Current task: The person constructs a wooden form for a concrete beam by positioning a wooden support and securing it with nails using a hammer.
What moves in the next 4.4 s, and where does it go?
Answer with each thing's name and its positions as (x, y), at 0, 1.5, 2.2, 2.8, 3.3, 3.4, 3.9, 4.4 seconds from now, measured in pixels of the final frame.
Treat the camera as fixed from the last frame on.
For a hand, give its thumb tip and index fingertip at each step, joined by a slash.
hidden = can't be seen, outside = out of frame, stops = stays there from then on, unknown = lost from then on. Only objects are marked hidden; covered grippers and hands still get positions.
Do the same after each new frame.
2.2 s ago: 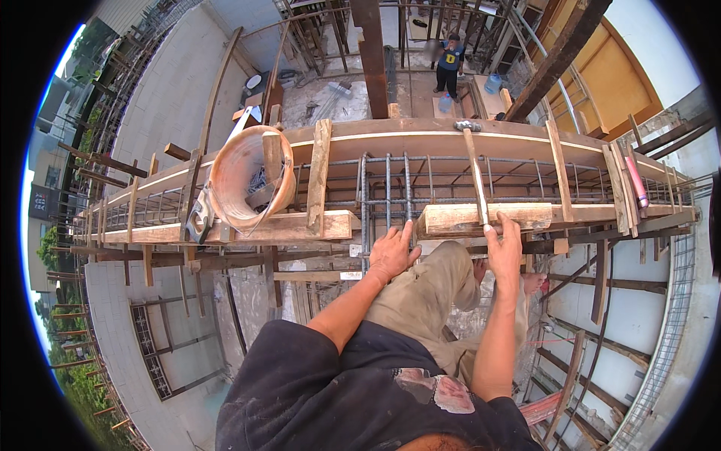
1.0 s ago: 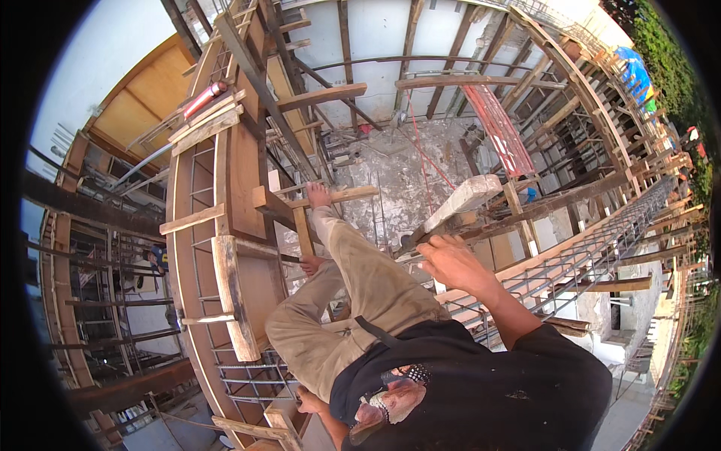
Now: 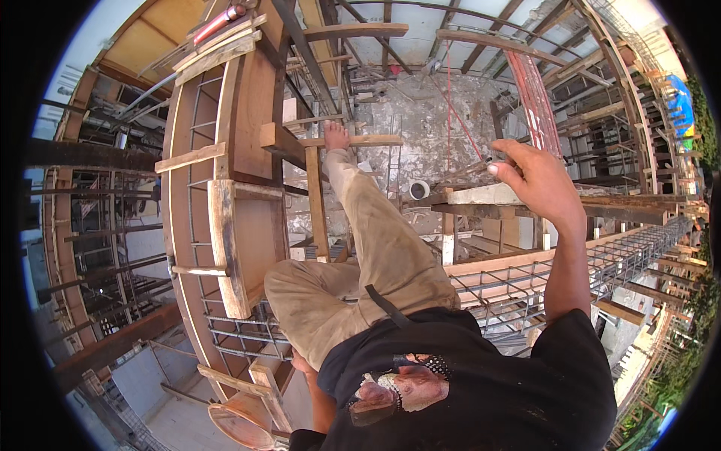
left hand: (302, 332)/(306, 336) (313, 333)/(328, 336) (328, 332)/(341, 336) (332, 330)/(342, 335) (326, 327)/(337, 331) (324, 328)/(336, 331) (317, 327)/(330, 328) (307, 324)/(320, 322)
right hand: (495, 170)/(499, 150) (491, 162)/(495, 148) (249, 200)/(239, 189) (196, 291)/(198, 281) (240, 300)/(234, 282) (231, 300)/(233, 280) (220, 288)/(234, 283) (216, 278)/(228, 271)

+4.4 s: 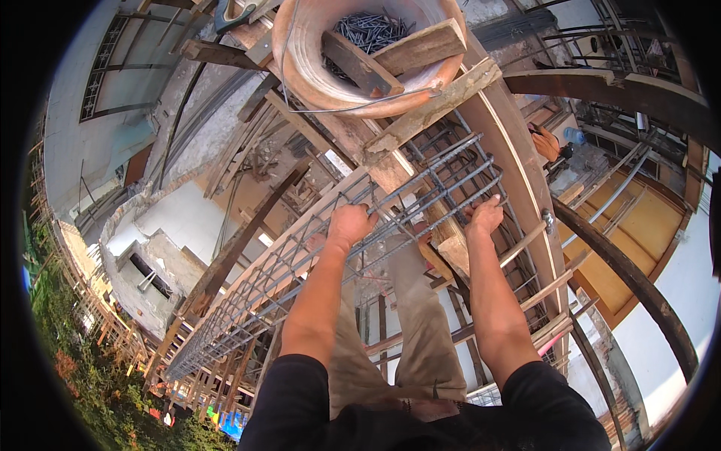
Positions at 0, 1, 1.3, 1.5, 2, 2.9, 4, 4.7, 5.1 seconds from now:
long steel rebar cage: (310, 250) (310, 250) (310, 250) (310, 250) (321, 261) (323, 260) stops
left hand: (376, 215)/(364, 214) (385, 212)/(381, 211) (341, 243)/(328, 231) (299, 262)/(289, 260) (290, 246)/(296, 257) stops
right hand: (497, 194)/(484, 201) (504, 196)/(497, 200) (501, 194)/(491, 196) (503, 197)/(501, 203) (378, 225)/(371, 209) (398, 180)/(414, 176) stops

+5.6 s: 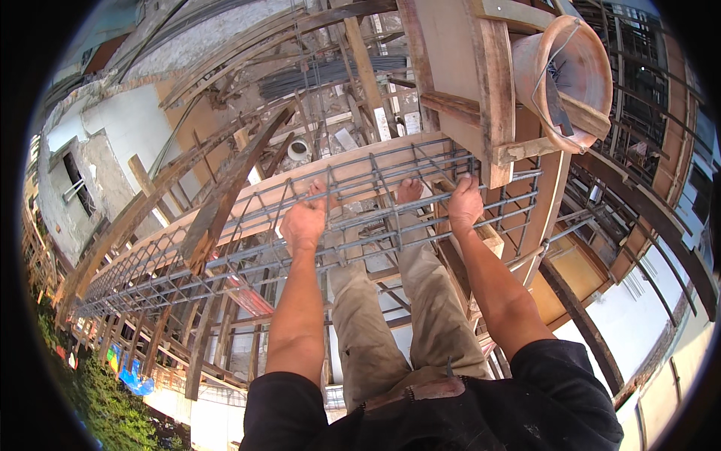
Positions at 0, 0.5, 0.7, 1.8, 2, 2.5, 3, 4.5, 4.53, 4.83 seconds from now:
long steel rebar cage: (332, 218) (332, 218) (331, 219) (333, 221) (333, 220) (332, 219) (278, 234) (248, 263) stops
left hand: (320, 198)/(311, 210) (321, 198)/(313, 209) (322, 199)/(312, 210) (323, 191)/(312, 210) (323, 194)/(313, 210) (322, 196)/(312, 209) (320, 199)/(316, 210) (322, 191)/(315, 197) stops
right hand: (465, 174)/(467, 176) (469, 185)/(472, 179) (461, 202)/(468, 188) (435, 161)/(441, 162) (437, 162)/(442, 162) (440, 161)/(443, 163) (440, 163)/(444, 163) (440, 154)/(446, 158) (441, 153)/(447, 160) (441, 155)/(447, 153)

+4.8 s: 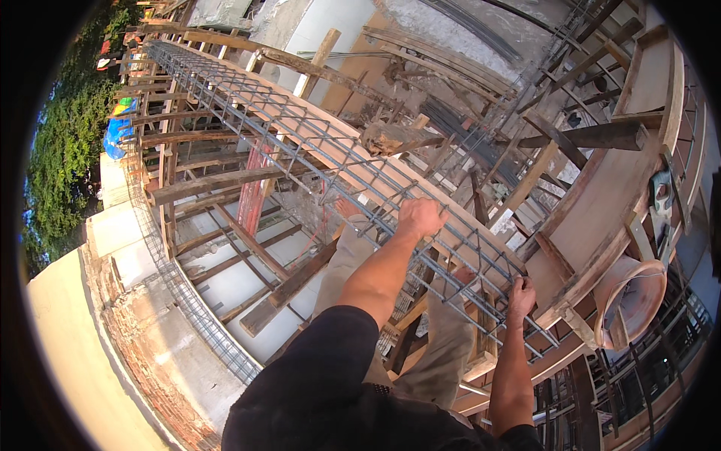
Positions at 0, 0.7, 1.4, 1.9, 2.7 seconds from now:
long steel rebar cage: (360, 186) (428, 179) stops
left hand: (445, 214)/(432, 212) (437, 226)/(432, 214) (316, 242)/(316, 235) (321, 226)/(322, 223) (317, 220)/(319, 207)
right hand: (518, 276)/(519, 279) (503, 293)/(510, 285) (470, 342)/(473, 336) (484, 315)/(488, 313) (473, 320)/(475, 322)

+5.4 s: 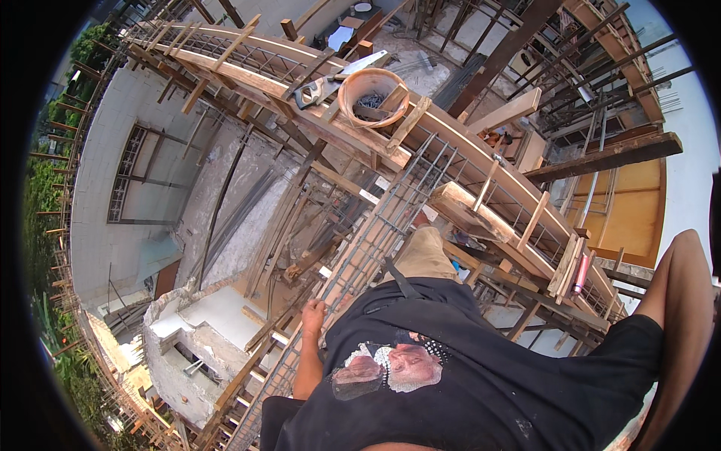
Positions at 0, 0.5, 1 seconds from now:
left hand: (322, 302)/(323, 300) (340, 265)/(339, 263) (494, 77)/(480, 53)

